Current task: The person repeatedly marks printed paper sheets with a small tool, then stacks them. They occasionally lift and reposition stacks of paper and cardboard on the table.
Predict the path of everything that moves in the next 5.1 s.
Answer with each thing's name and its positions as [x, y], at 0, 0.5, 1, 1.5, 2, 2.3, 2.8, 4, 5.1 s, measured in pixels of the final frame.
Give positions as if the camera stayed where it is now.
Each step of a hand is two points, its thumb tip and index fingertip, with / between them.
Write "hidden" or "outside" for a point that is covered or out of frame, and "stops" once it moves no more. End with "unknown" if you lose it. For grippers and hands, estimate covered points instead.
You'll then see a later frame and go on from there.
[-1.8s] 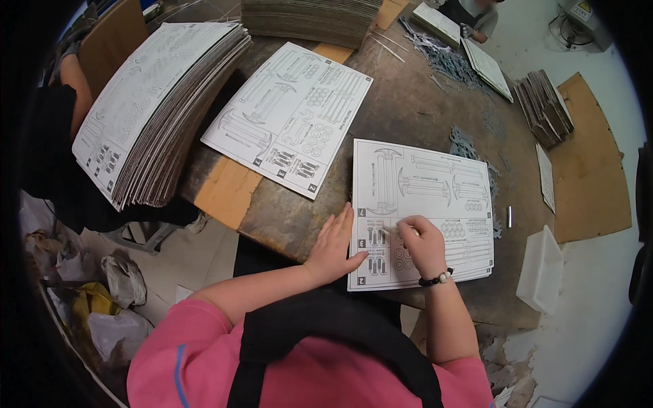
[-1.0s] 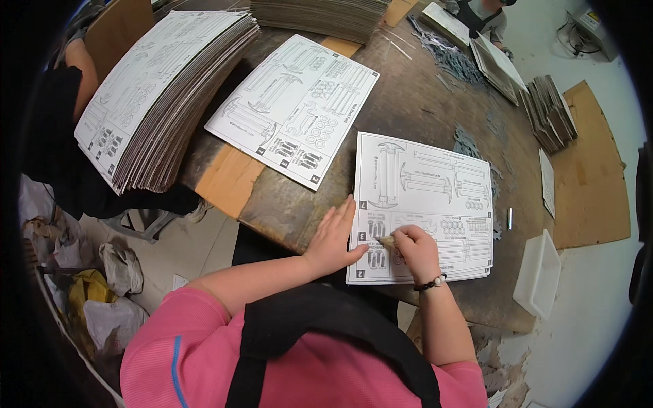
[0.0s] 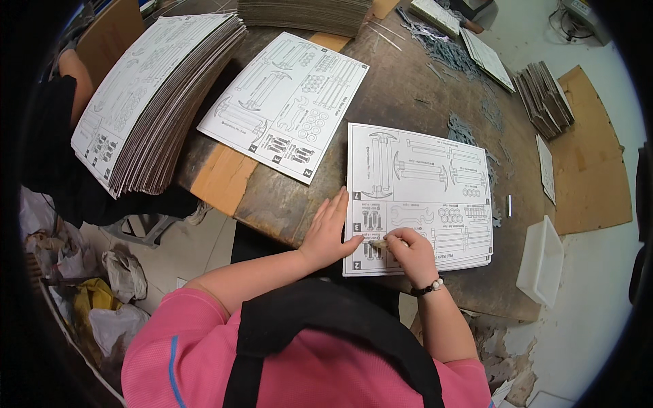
small pointed marking tool: [380, 245] [382, 244] [380, 253] [378, 261] [390, 261] [380, 267] [360, 277] [371, 292] [362, 281]
printed cardboard sheet: [421, 200] [421, 200] [421, 200] [421, 200] [421, 200] [421, 200] [422, 200] [362, 105] [290, 86]
right hand: [390, 238]/[388, 239] [393, 239]/[392, 237] [378, 250]/[384, 253] [383, 259]/[386, 263] [400, 253]/[396, 253] [378, 267]/[384, 273] [368, 281]/[366, 276] [383, 293]/[377, 286] [375, 284]/[369, 274]

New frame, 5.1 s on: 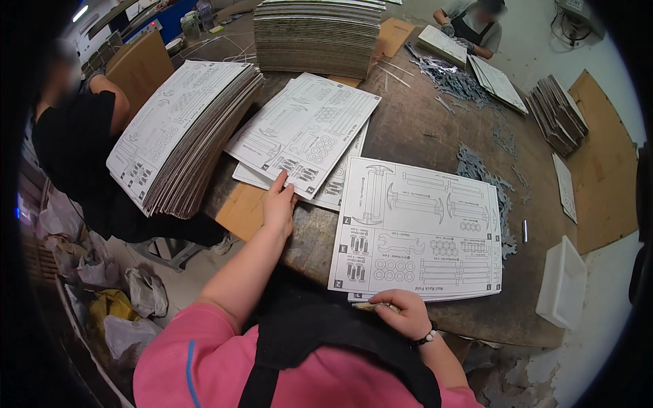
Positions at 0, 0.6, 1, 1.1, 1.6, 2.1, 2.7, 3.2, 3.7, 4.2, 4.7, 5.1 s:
small pointed marking tool: [365, 306] [379, 248] [376, 249] [375, 249] [380, 257] [384, 265] [393, 264] [382, 275] [387, 275] [384, 282] [382, 289] [391, 289]
left hand: [292, 185]/[285, 173] [368, 260]/[353, 223] [370, 264]/[354, 226] stops
right hand: [377, 309]/[373, 300] [390, 247]/[389, 245] [372, 254]/[378, 256] [383, 246]/[386, 245] [384, 253]/[388, 254] [393, 258]/[392, 259] [402, 257]/[401, 259] [390, 269]/[388, 270] [395, 270]/[394, 269] [378, 278]/[383, 284] [388, 284]/[390, 284] [401, 284]/[400, 282]

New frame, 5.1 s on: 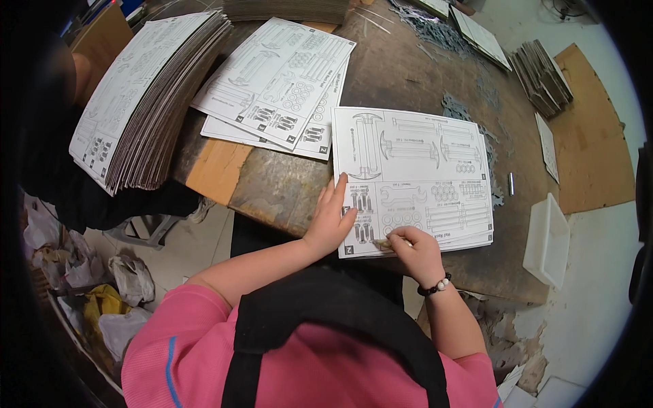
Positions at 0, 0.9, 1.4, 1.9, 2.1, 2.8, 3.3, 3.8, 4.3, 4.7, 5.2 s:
small pointed marking tool: [384, 243] [388, 244] [382, 241] [373, 200] [370, 201] [382, 202] [383, 207] [384, 212] [385, 217] [371, 225] [364, 229]
printed cardboard sheet: [414, 181] [376, 127] [293, 86] [278, 79] stops
left hand: [353, 211]/[343, 176] [312, 167]/[296, 138] [267, 138]/[238, 121] [332, 173]/[320, 136] [352, 213]/[334, 167] stops
right hand: [394, 237]/[392, 235] [399, 245]/[396, 238] [392, 241]/[390, 235] [382, 197]/[380, 197] [381, 193]/[379, 194] [391, 193]/[386, 197] [375, 198]/[379, 199] [364, 218]/[370, 219] [395, 208]/[391, 209] [380, 219]/[379, 218] [371, 225]/[372, 222]

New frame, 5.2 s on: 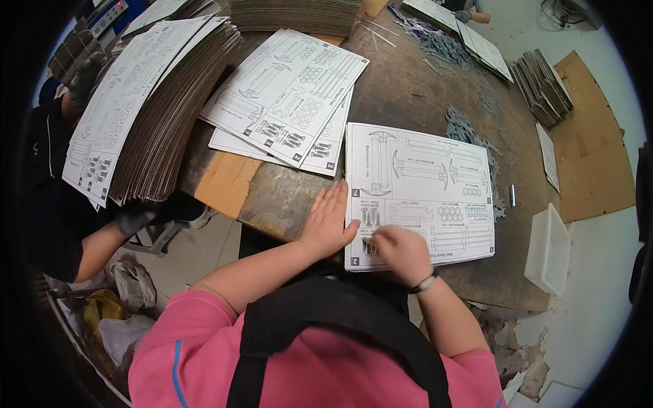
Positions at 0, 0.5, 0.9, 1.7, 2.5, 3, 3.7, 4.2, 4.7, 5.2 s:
small pointed marking tool: [371, 243] [377, 252] [380, 258] hidden [396, 250] [390, 249] [396, 252] [392, 240] [376, 217] [386, 212]
printed cardboard sheet: [422, 198] [422, 198] [422, 198] [422, 198] [420, 190] [413, 192] [281, 92] [283, 100] stops
left hand: [355, 222]/[342, 183] [353, 221]/[342, 182] [353, 221]/[350, 187] [351, 219]/[348, 187] [361, 202]/[348, 180] [338, 198]/[332, 181] [250, 144]/[243, 133] [345, 215]/[336, 198] [352, 215]/[345, 213] [353, 217]/[345, 214]
right hand: [379, 239]/[379, 236] [376, 246]/[382, 251] [389, 248]/[386, 249] [376, 261]/[382, 265] [406, 246]/[400, 245] [401, 249]/[394, 246] [406, 251]/[400, 247] [403, 237]/[397, 234] [385, 210]/[383, 211] [395, 207]/[393, 207]

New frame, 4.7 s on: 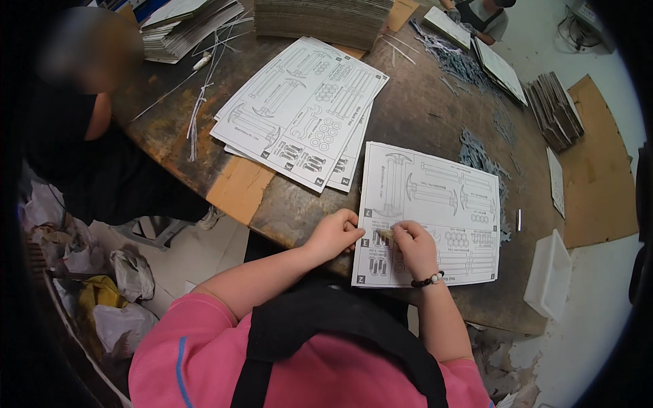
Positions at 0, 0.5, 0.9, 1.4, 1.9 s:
small pointed marking tool: [386, 234] [397, 230] [394, 238] [391, 248] [394, 246]
right hand: [395, 228]/[393, 229] [406, 226]/[404, 226] [385, 236]/[389, 240] [401, 239]/[395, 243] [403, 241]/[400, 240]

